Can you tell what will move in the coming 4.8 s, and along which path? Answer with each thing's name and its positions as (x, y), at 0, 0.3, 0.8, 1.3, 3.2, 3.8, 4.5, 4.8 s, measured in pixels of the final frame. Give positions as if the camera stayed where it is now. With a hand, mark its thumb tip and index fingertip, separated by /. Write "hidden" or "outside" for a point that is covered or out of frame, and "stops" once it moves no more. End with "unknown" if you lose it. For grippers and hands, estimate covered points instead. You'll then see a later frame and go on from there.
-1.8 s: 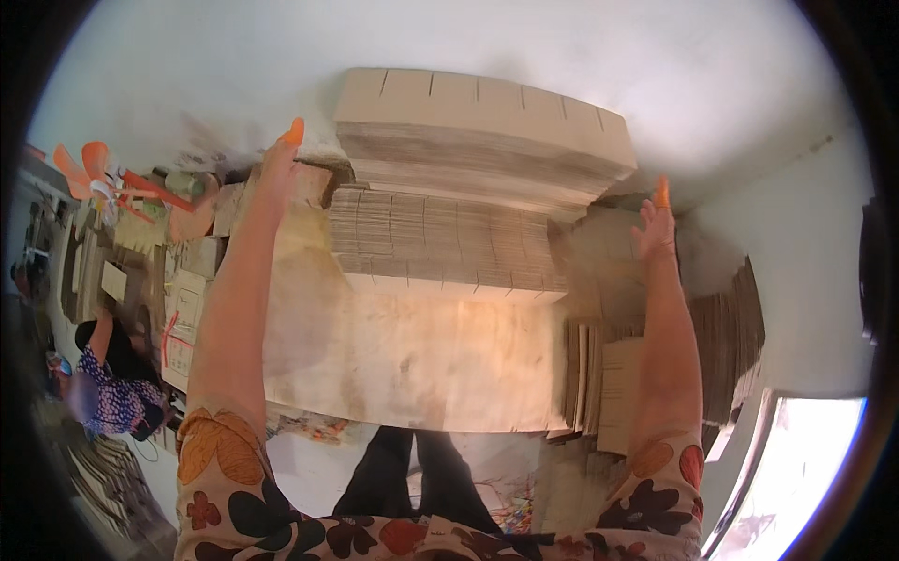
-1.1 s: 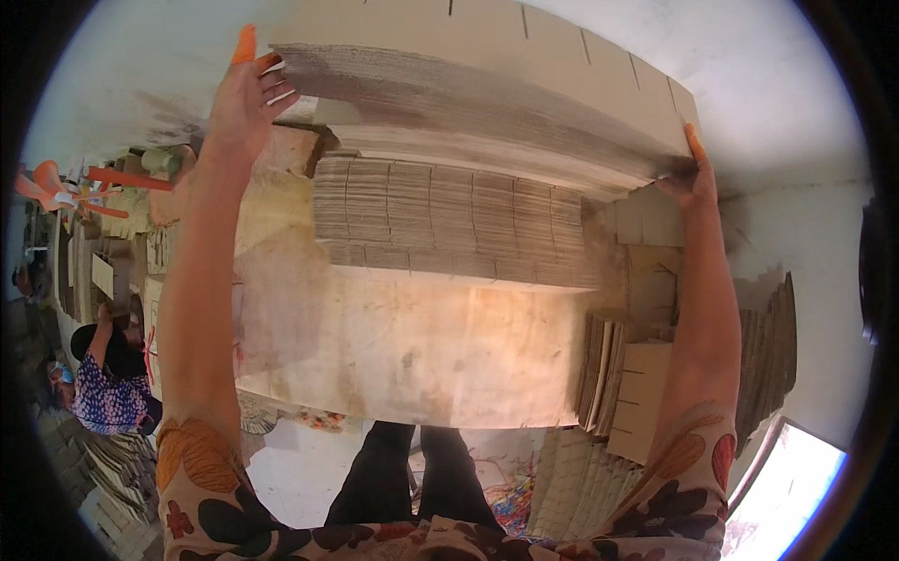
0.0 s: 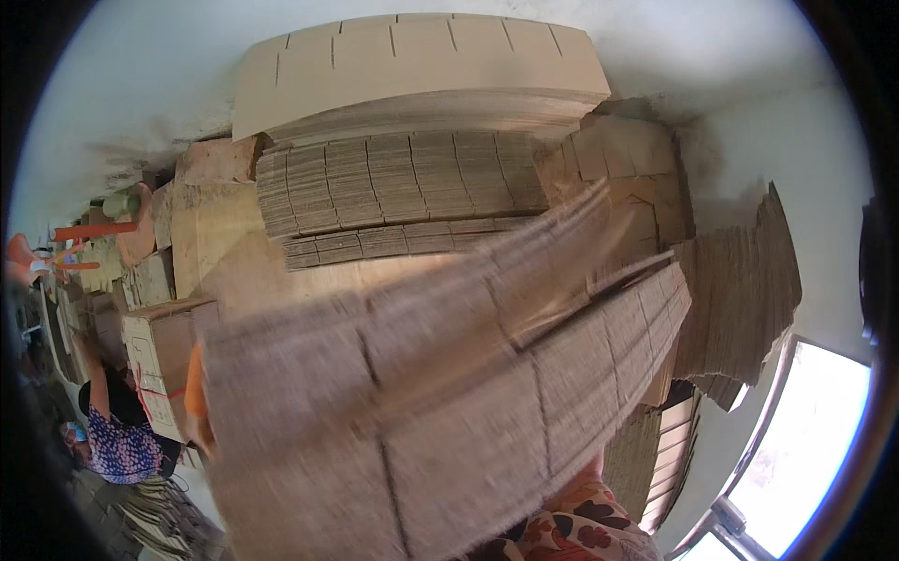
bundle of long slotted cardboard strips: (442, 386) (448, 348) (438, 296) (448, 293) (462, 339) (471, 332) (474, 273) (455, 270)
left hand: (238, 381)/(223, 355) (288, 383)/(268, 339) (414, 315)/(412, 260) (482, 266)/(493, 222) (453, 316)/(479, 301) (456, 276)/(485, 260) (385, 331)/(374, 292) (378, 311)/(375, 276)
right hand: (655, 311)/(642, 284) (605, 325)/(578, 318) (549, 345)/(528, 342) (495, 354)/(462, 363) (493, 383)/(479, 365) (493, 357)/(475, 349) (591, 275)/(603, 271) (575, 248)/(567, 245)

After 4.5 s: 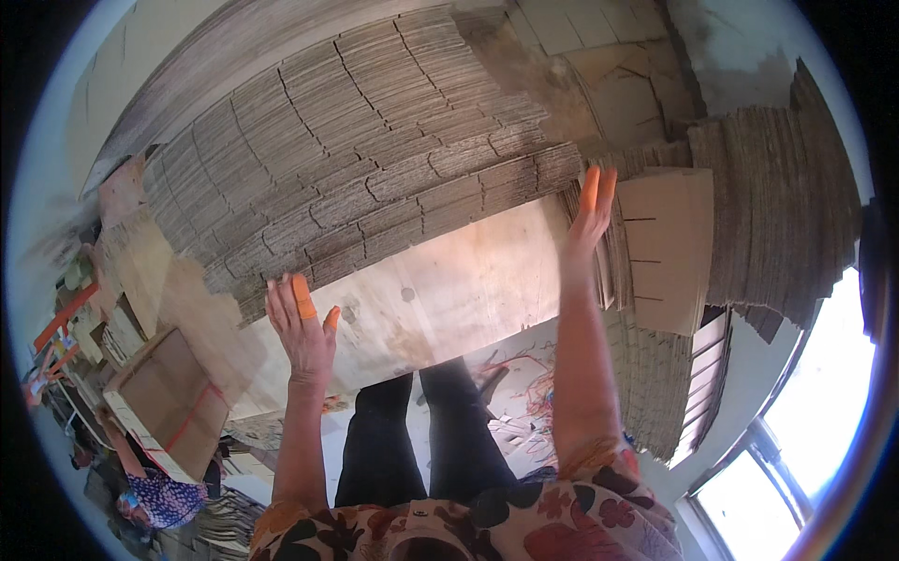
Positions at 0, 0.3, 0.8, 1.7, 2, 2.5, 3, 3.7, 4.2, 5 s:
bundle of long slotted cardboard strips: (414, 213) (394, 212) (394, 207) (390, 195) stops
bundle of short slotted cardboard sheets: (667, 250) (667, 250) (667, 250) (667, 250) (667, 250) (667, 250) (710, 216) (708, 214) (669, 178) (668, 169)
loose batch of short slotted cardboard sheets: (610, 252) (610, 252) (610, 252) (610, 252) (610, 252) (610, 252) (610, 252) (616, 222) (609, 222) (582, 238)
left hand: (334, 309)/(297, 275) (322, 285)/(299, 251) (320, 274)/(295, 239) (358, 317)/(333, 265) (392, 346)/(379, 298) (488, 318)/(469, 276) (575, 256)/(533, 230) (601, 245)/(579, 226) (602, 238)/(589, 227) (562, 258)/(512, 235)
right hand: (584, 181)/(600, 169) (556, 145)/(545, 140) (516, 191)/(496, 187) (622, 370)/(651, 365) (622, 354)/(665, 353) (665, 312)/(690, 307) (687, 303)/(708, 296) (691, 303)/(711, 294) (671, 238)/(685, 222) (674, 238)/(686, 222)

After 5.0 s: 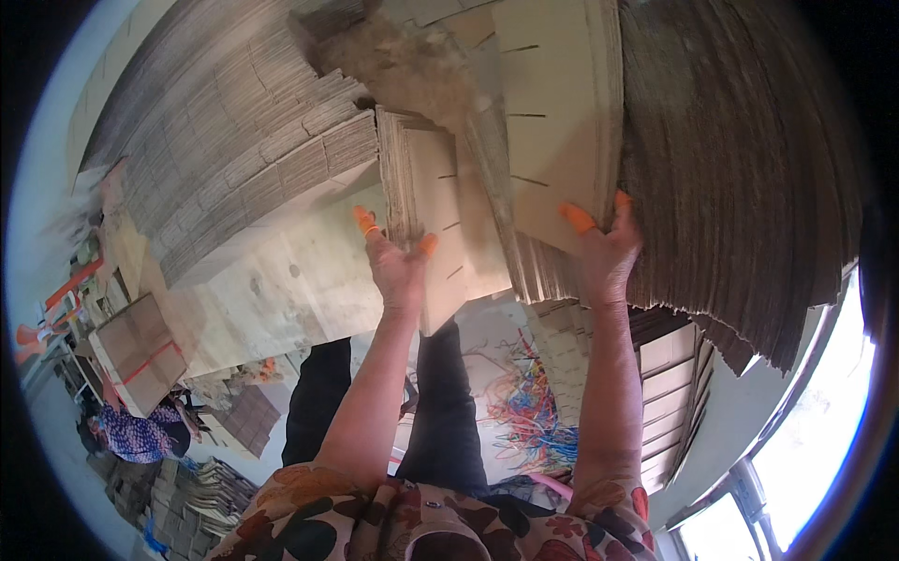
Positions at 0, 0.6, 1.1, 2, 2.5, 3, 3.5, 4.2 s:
bundle of short slotted cardboard sheets: (562, 119) (615, 138) (615, 144) (602, 130) (564, 145) (612, 151) (553, 202) (574, 187)
loose batch of short slotted cardboard sheets: (428, 210) (473, 206) (473, 209) (463, 207) (451, 210) (479, 202) (461, 213) (461, 213)
left hand: (426, 236)/(363, 211) (530, 215)/(507, 189) (532, 212)/(493, 175) (476, 220)/(422, 173) (425, 212)/(357, 180) (507, 239)/(456, 206) (420, 236)/(409, 215) (345, 419)/(337, 394)
right hand: (567, 208)/(596, 187) (603, 229)/(638, 215) (603, 230)/(637, 215) (595, 221)/(622, 204) (585, 240)/(617, 203) (605, 276)/(663, 235) (558, 331)/(622, 292) (498, 373)/(507, 358)

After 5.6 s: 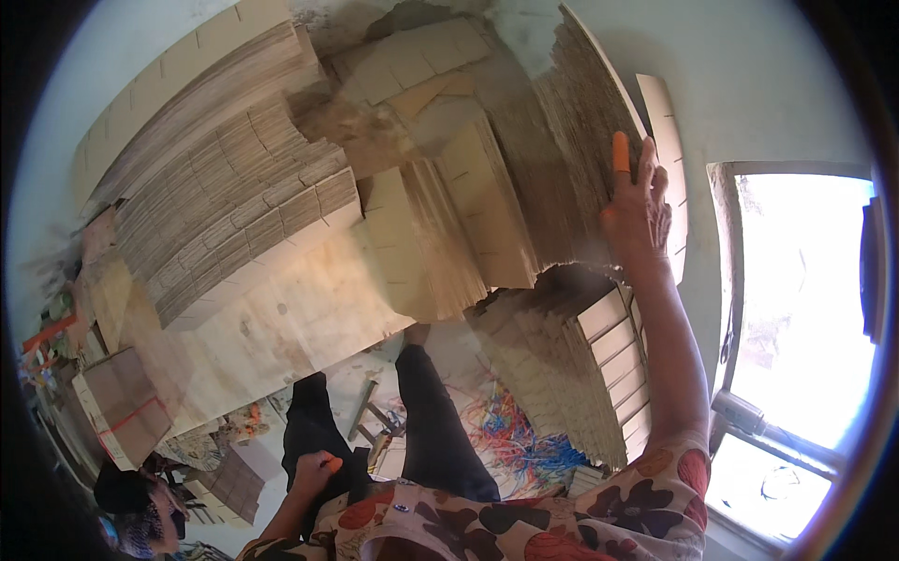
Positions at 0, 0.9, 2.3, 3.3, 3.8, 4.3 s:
thick bundle of short slotted cardboard sheets: (597, 126) (653, 131) (437, 219) (445, 231) (457, 215) (445, 223)
left hand: (341, 464)/(335, 463) (644, 176)/(618, 135) (385, 220)/(381, 224) (435, 186)/(430, 192) (476, 168)/(462, 160) (425, 232)/(401, 224)
right hand: (623, 205)/(622, 143) (693, 236)/(725, 175) (522, 264)/(548, 245) (503, 285)/(479, 278) (479, 297)/(513, 256) (499, 274)/(525, 253)

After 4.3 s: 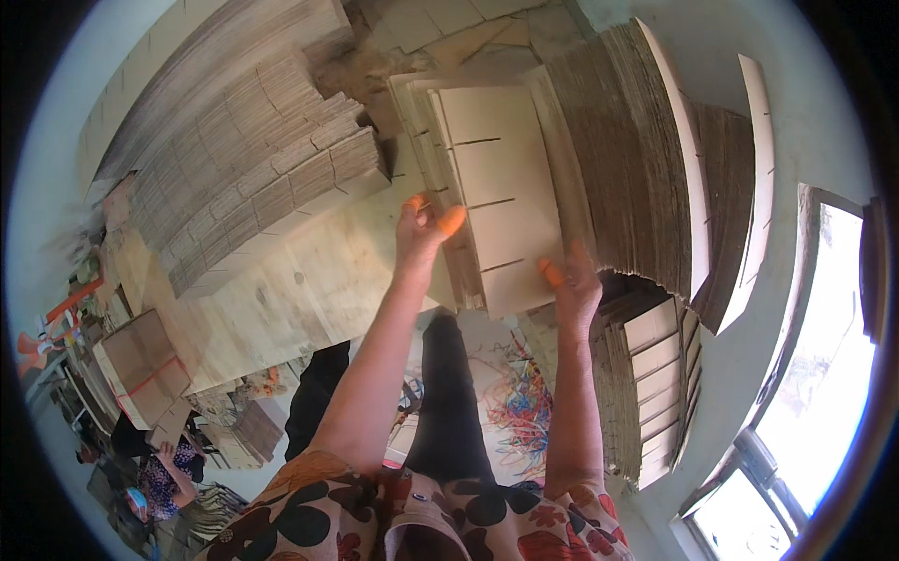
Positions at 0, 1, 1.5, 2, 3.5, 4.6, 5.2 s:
thick bundle of short slotted cardboard sheets: (485, 196) (498, 200) (536, 191) (541, 204) stops
single short slotted cardboard sheet: (759, 189) (759, 189) (759, 189) (758, 182) (394, 268) (429, 429) (352, 393)
left hand: (457, 210)/(432, 194) (466, 242)/(462, 208) (510, 243)/(489, 194) (343, 346)/(339, 331) (422, 404)/(421, 396) (368, 375)/(365, 363) (333, 411)/(337, 399)
right hand: (543, 265)/(577, 242) (546, 314)/(601, 240) (525, 322)/(541, 300) (743, 142)/(776, 150) (422, 249)/(433, 226) (462, 450)/(493, 459) (328, 398)/(323, 382)

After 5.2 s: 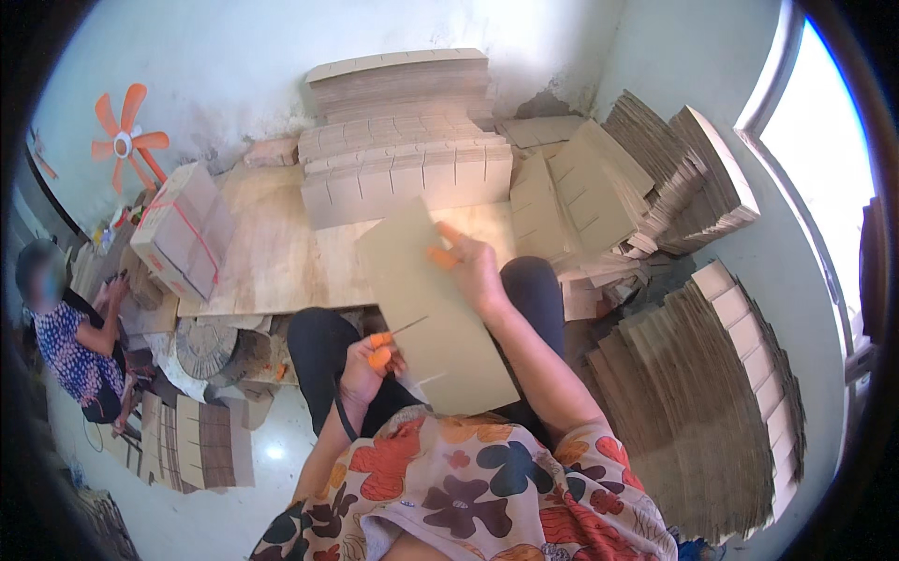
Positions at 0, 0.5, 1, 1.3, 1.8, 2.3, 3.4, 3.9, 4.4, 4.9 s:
single short slotted cardboard sheet: (435, 309) (352, 321) (296, 340) (302, 353) (324, 344) (358, 276) (519, 152) (523, 150) (506, 161) (500, 168)
single long slotted cardboard strip: (407, 188) (407, 188) (407, 188) (407, 188) (407, 188) (407, 188) (407, 188) (412, 193) (403, 208) (405, 218)
left hand: (388, 349)/(398, 343) (323, 346)/(327, 342) (295, 362)/(298, 344) (300, 364)/(301, 356) (310, 359)/(310, 352) (357, 310)/(358, 300) (463, 181)/(458, 164) (462, 179)/(462, 179) (476, 195)/(478, 195) (489, 218)/(491, 213)
right hand: (428, 257)/(438, 230) (406, 240)/(412, 212) (503, 237)/(502, 235) (497, 243)/(497, 242) (511, 247)/(519, 247) (490, 240)/(489, 220) (532, 193)/(546, 162) (533, 195)/(549, 163) (530, 214)/(530, 174) (519, 216)/(525, 180)

